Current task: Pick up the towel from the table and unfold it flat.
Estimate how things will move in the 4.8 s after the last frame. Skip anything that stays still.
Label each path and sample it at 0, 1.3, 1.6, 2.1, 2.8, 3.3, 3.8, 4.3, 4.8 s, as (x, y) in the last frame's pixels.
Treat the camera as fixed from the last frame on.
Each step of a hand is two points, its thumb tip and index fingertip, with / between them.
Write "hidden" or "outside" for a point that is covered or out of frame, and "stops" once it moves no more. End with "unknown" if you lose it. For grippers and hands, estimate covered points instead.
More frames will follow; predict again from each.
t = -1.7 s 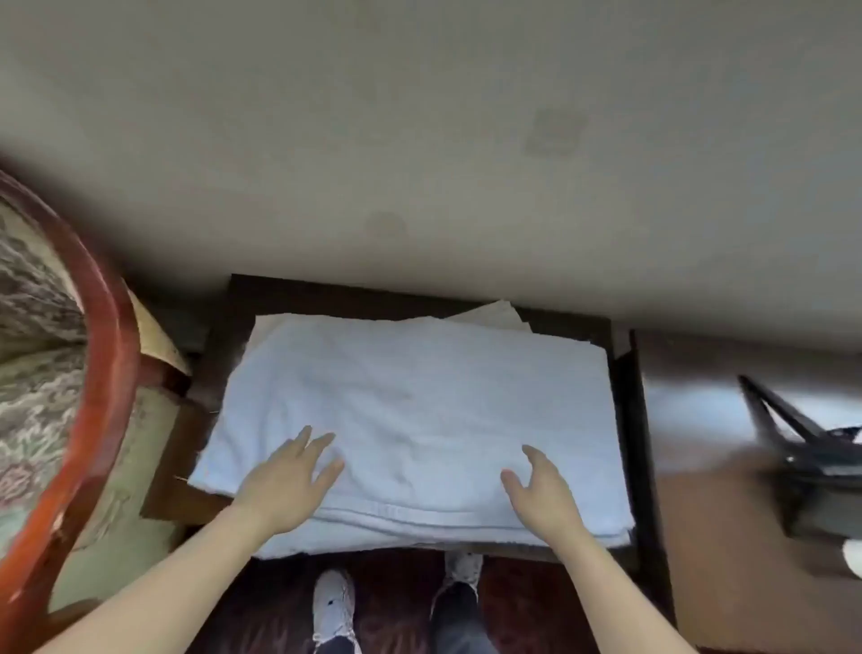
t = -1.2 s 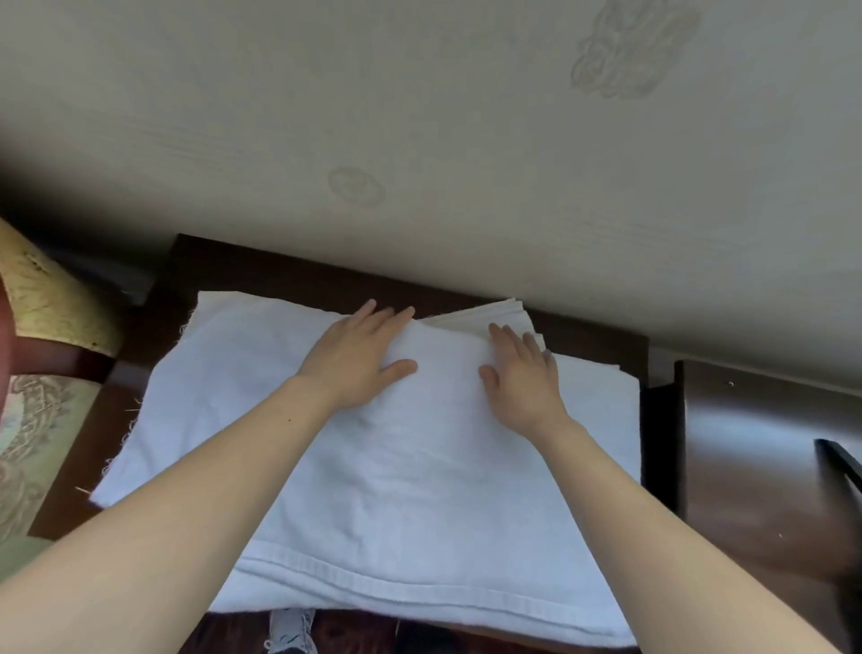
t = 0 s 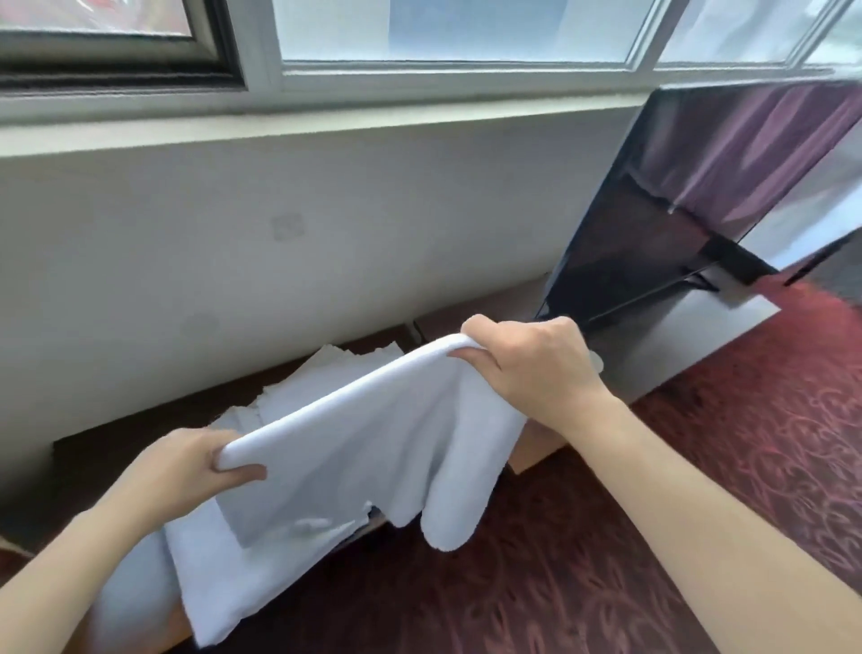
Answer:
white towel with frayed edge: (350, 458) outside outside outside outside outside (789, 201) (779, 209) (785, 210)
left hand: (270, 468)/(224, 474) outside outside outside outside outside (767, 193)/(746, 196) (792, 221)/(762, 225) (789, 220)/(766, 231)
right hand: (455, 333)/(495, 346) outside outside outside outside outside (808, 175)/(804, 174) (816, 202)/(819, 208) (826, 198)/(826, 202)

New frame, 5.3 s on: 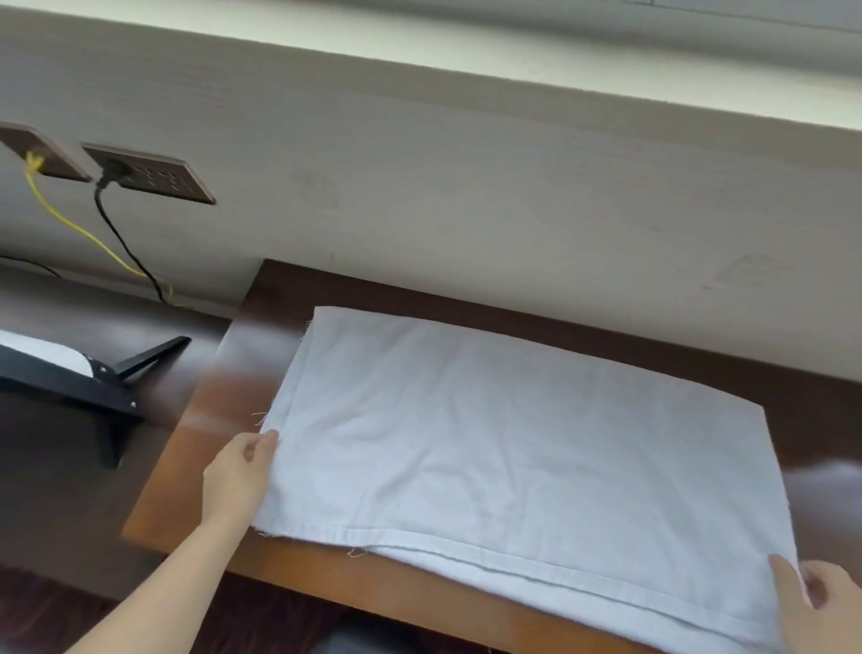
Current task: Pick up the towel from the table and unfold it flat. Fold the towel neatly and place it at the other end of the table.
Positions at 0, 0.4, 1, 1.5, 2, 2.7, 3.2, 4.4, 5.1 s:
white towel with frayed edge: (519, 465) (514, 472) (495, 464) (494, 464) (490, 463) (481, 461) (492, 465) (374, 420) (356, 418)
left hand: (277, 435)/(273, 442) (257, 413)/(259, 426) (453, 424)/(455, 386) (379, 364)/(369, 330) (389, 370)/(384, 330) (505, 449)/(514, 408) (365, 414)/(355, 374) (276, 374)/(286, 335) (310, 346)/(312, 310)
right hand: (775, 554)/(796, 599) (795, 613)/(788, 599) (561, 459)/(574, 427) (668, 444)/(692, 420) (657, 443)/(677, 415) (608, 433)/(622, 398) (725, 518)/(778, 530) (303, 359)/(320, 352) (258, 470)/(262, 452)

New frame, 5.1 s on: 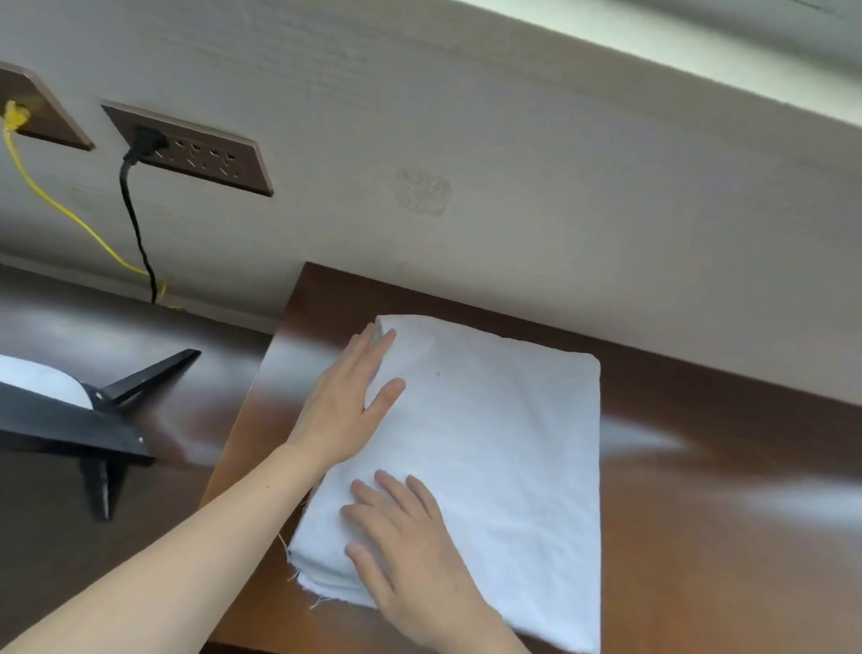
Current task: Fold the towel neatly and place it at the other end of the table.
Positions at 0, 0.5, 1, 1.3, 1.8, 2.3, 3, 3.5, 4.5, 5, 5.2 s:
white towel with frayed edge: (465, 465) (461, 470) (465, 468) (467, 471) (475, 475) (497, 477) (496, 453) (479, 435) (477, 440) (482, 443) (484, 442)
left hand: (400, 377)/(392, 331) (374, 330)/(382, 317) (406, 566)/(414, 497) (364, 619)/(383, 542) (340, 537)/(381, 512) (409, 462)/(405, 446) (416, 373)/(411, 359) (393, 364)/(382, 349) (435, 394)/(423, 353) (431, 389)/(419, 356) (421, 428)/(410, 380)
right hand: (355, 535)/(345, 507) (511, 553)/(519, 492) (493, 531)/(501, 472) (563, 567)/(549, 519) (598, 590)/(573, 547) (643, 525)/(615, 525) (622, 426)/(632, 402) (603, 395)/(601, 406) (532, 433)/(543, 388) (577, 418)/(574, 393) (578, 425)/(625, 399)

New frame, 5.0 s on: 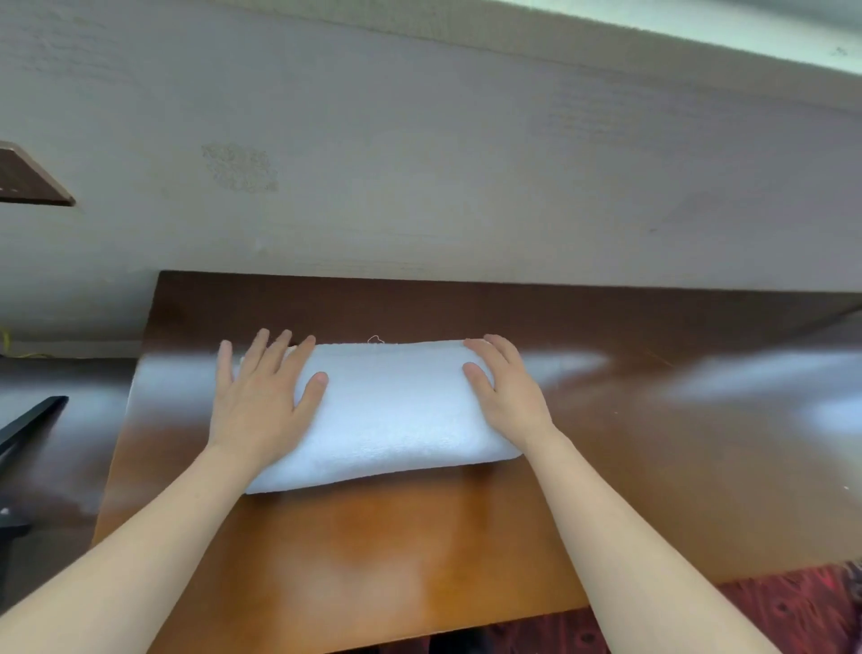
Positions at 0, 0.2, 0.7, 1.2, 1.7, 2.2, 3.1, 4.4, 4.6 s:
white towel with frayed edge: (384, 411) (383, 411) (514, 429) (774, 475) (756, 433) (763, 420) outside outside outside
left hand: (316, 373)/(305, 342) (308, 415)/(295, 369) (558, 501)/(527, 422) (755, 490)/(658, 434) (713, 429)/(698, 373) (733, 378)/(692, 373) outside outside/(814, 399) outside/(781, 622)
right hand: (468, 363)/(464, 340) (468, 370)/(512, 334) (597, 422)/(609, 414) (706, 539)/(675, 553) (754, 396)/(741, 360) (824, 400)/(817, 380) outside outside outside

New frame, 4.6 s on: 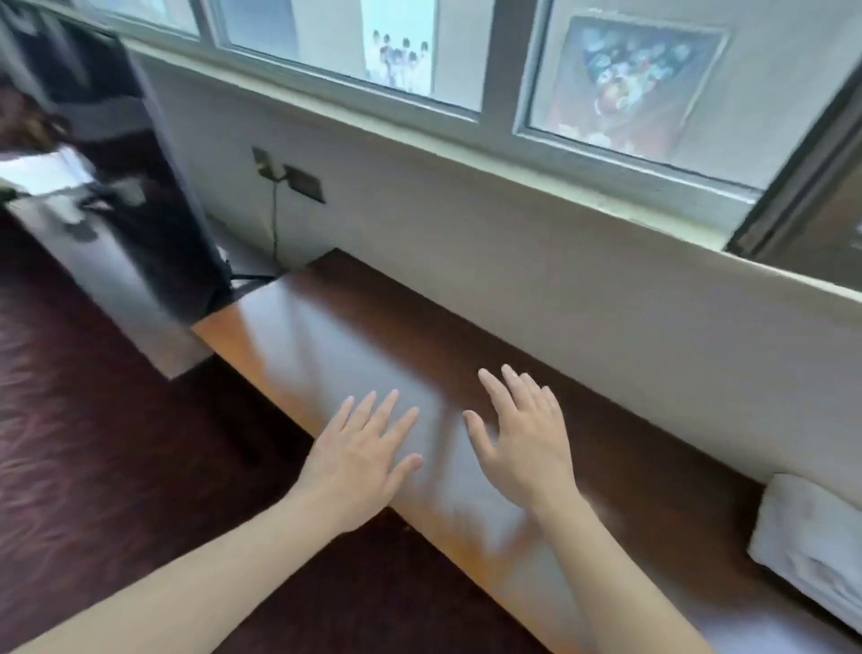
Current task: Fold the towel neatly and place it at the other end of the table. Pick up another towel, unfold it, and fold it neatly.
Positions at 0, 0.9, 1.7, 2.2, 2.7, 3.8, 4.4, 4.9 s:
white towel with embossed characters: hidden (69, 169) (69, 169) (69, 169) (69, 169) (73, 166) outside outside
left hand: (415, 450)/(399, 425) outside outside outside outside (43, 161)/(47, 168) outside outside
right hand: (470, 412)/(483, 375) outside outside outside outside (71, 180)/(78, 192) outside outside

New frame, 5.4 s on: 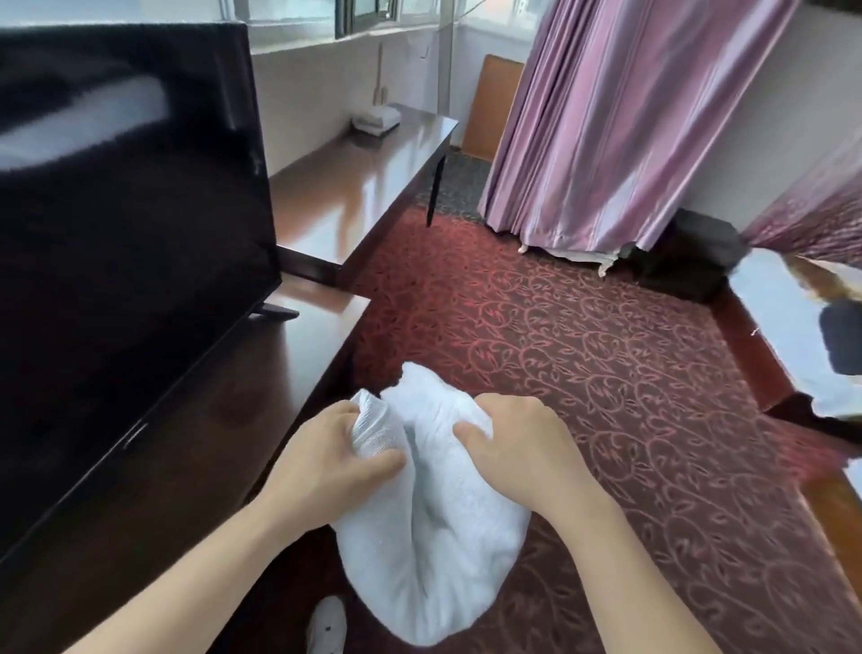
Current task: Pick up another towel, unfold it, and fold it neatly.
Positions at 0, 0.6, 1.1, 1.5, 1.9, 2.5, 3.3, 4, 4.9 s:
white towel with embossed characters: (428, 506) (442, 238) (424, 159) (377, 135) (340, 176) (339, 188) stops
left hand: (393, 452)/(366, 460) (422, 204)/(410, 210) (406, 134)/(397, 139) (361, 116)/(350, 123) (342, 184)/(339, 192) (320, 188)/(309, 197) (298, 179)/(292, 189) (321, 188)/(325, 196) (335, 179)/(322, 178)
right hand: (460, 416)/(491, 437) (472, 195)/(486, 204) (432, 122)/(444, 129) (384, 104)/(395, 107) (373, 161)/(373, 165) (357, 167)/(358, 166) (335, 155)/(338, 161) (359, 167)/(358, 166) (338, 182)/(325, 179)

